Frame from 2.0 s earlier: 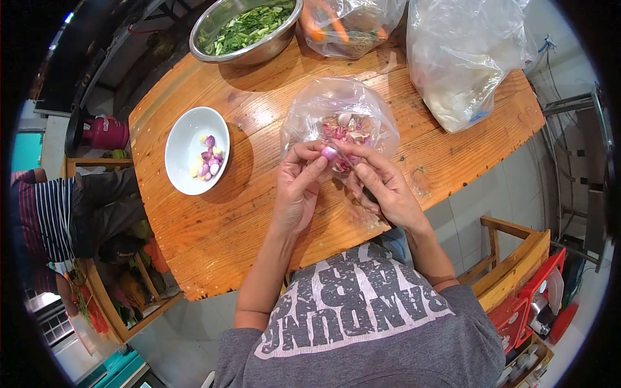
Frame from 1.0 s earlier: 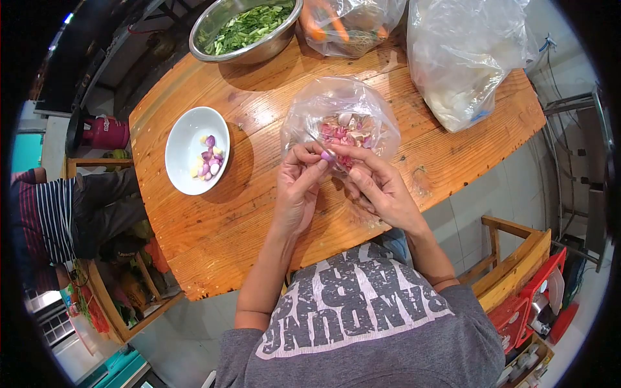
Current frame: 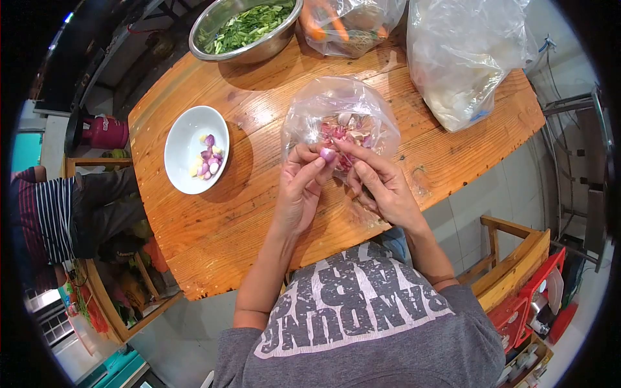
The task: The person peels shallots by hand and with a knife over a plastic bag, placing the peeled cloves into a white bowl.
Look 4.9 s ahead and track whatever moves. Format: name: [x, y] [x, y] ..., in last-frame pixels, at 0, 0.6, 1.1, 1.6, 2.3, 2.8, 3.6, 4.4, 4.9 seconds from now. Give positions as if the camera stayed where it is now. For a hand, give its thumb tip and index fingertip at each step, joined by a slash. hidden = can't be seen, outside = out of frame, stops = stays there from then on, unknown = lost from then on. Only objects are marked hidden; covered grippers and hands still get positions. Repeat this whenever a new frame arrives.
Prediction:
black-handled kitchen knife: [350, 166] [347, 167] [369, 158] [350, 169] [347, 174] [347, 173] [371, 160] [361, 189] [375, 128]
small purple shallot: [328, 154] [327, 153] [324, 158] [322, 159] [326, 166] [332, 169] [203, 164] [190, 179] [190, 179]
left hand: [320, 161]/[312, 159] [319, 161]/[313, 159] [317, 157]/[315, 147] [329, 162]/[327, 152] [330, 167]/[318, 164] [339, 173]/[325, 164] [206, 165]/[197, 159] [286, 169]/[291, 149] [288, 181]/[295, 143]
right hand: [356, 167]/[338, 146] [354, 169]/[338, 148] [375, 159]/[355, 142] [360, 178]/[347, 149] [355, 183]/[343, 156] [356, 179]/[352, 165] [372, 171]/[366, 139] [362, 194]/[357, 178] [380, 149]/[376, 128]

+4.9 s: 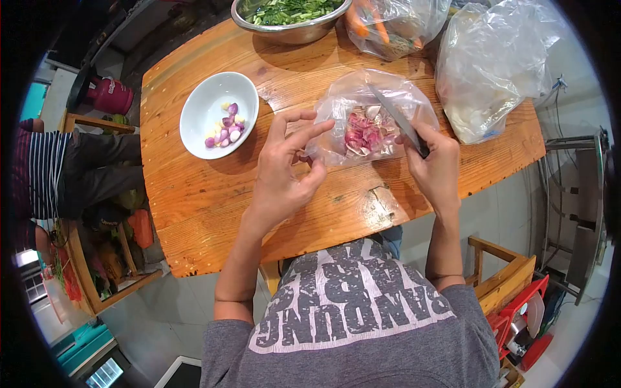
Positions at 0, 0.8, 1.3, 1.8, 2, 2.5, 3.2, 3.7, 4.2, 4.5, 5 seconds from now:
black-handled kitchen knife: [405, 126] [415, 105] [420, 121] [420, 127] [426, 131] [392, 186] [369, 165] [380, 171] [381, 168] [377, 169] [374, 172]
small purple shallot: hidden hidden hidden hidden hidden [364, 156] [351, 151] [355, 151] [356, 149] [358, 153] [356, 154]
clear plastic bag of shallots and peels: [374, 118] [368, 112] [367, 115] [364, 127] [367, 126] [370, 121] stops
left hand: [318, 159]/[334, 122] [378, 99]/[379, 92] [375, 101]/[375, 95] [365, 145]/[374, 133] [371, 131]/[382, 114] [367, 163]/[367, 149] [353, 158]/[349, 146] [356, 157]/[353, 144] [357, 159]/[352, 145] [359, 162]/[354, 147] [358, 160]/[355, 150]
right hand: [406, 147]/[405, 126] [420, 120]/[427, 65] [413, 134]/[419, 82] [412, 139]/[422, 91] [414, 140]/[425, 95] [392, 169]/[391, 143] [375, 173]/[367, 146] [386, 173]/[368, 146] [386, 173]/[373, 145] [381, 174]/[369, 146] [378, 179]/[368, 150]

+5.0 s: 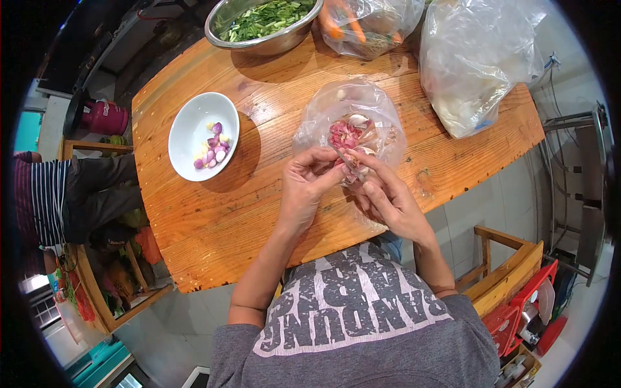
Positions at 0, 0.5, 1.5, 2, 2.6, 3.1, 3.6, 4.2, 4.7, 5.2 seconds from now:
black-handled kitchen knife: [361, 179] [363, 177] [373, 179] [381, 172] [367, 183] [362, 183] [358, 181] [360, 178] [369, 181] [378, 177]
small purple shallot: [342, 163] [348, 169] [354, 161] [351, 165] [349, 166] [343, 166] [341, 167] [348, 171] [350, 167] [346, 165]
left hand: [344, 169]/[340, 158] [352, 176]/[351, 166] [349, 167]/[350, 152] [344, 173]/[346, 161] [344, 172]/[342, 155] [343, 170]/[340, 154] [341, 170]/[335, 159] [350, 178]/[345, 166] [354, 176]/[352, 151] [340, 173]/[342, 156]
right hand: [366, 186]/[354, 156] [370, 184]/[361, 167] [381, 171]/[368, 165] [390, 161]/[374, 156] [372, 185]/[356, 157] [369, 183]/[358, 153] [361, 188]/[353, 156] [362, 182]/[361, 171] [377, 174]/[365, 172] [382, 163]/[370, 158]

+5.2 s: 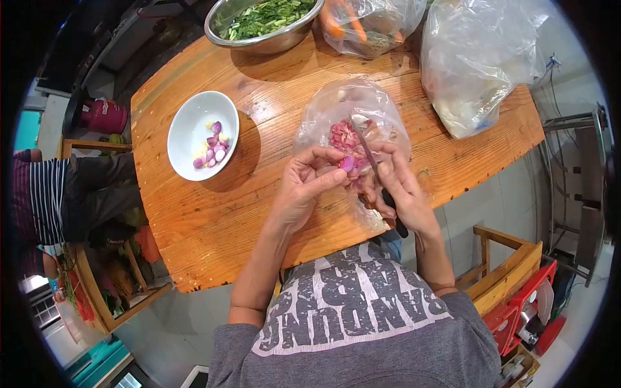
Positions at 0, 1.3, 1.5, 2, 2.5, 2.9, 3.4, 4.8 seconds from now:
small purple shallot: [346, 165] [354, 155] [353, 154] [351, 156] [354, 159] [357, 162] [353, 161] [346, 166]
left hand: [341, 173]/[343, 155] [342, 154]/[349, 142] [342, 152]/[348, 144] [345, 155]/[345, 148] [348, 160]/[348, 151] [352, 166]/[349, 154] [349, 165]/[344, 157] [341, 167]/[345, 150]
right hand: [382, 163]/[371, 158] [391, 171]/[371, 143] [382, 173]/[361, 148] [379, 175]/[359, 150] [376, 176]/[361, 153] [384, 169]/[363, 158] [376, 175]/[359, 156] [391, 163]/[374, 158]

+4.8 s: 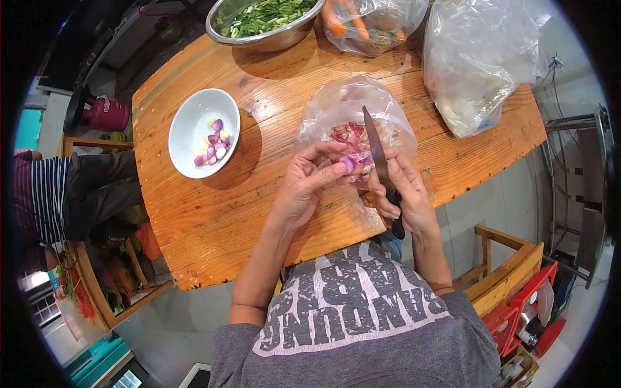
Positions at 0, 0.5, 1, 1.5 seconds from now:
black-handled kitchen knife: [382, 171] [387, 168] [387, 188] [411, 163]
small purple shallot: [347, 165] [348, 162] [218, 145] hidden
left hand: [342, 165]/[346, 149] [339, 162]/[341, 150] [223, 148]/[211, 141] [241, 146]/[248, 134]
right hand: [393, 162]/[376, 157] [397, 161]/[378, 152] [371, 182]/[378, 146] [390, 170]/[390, 129]

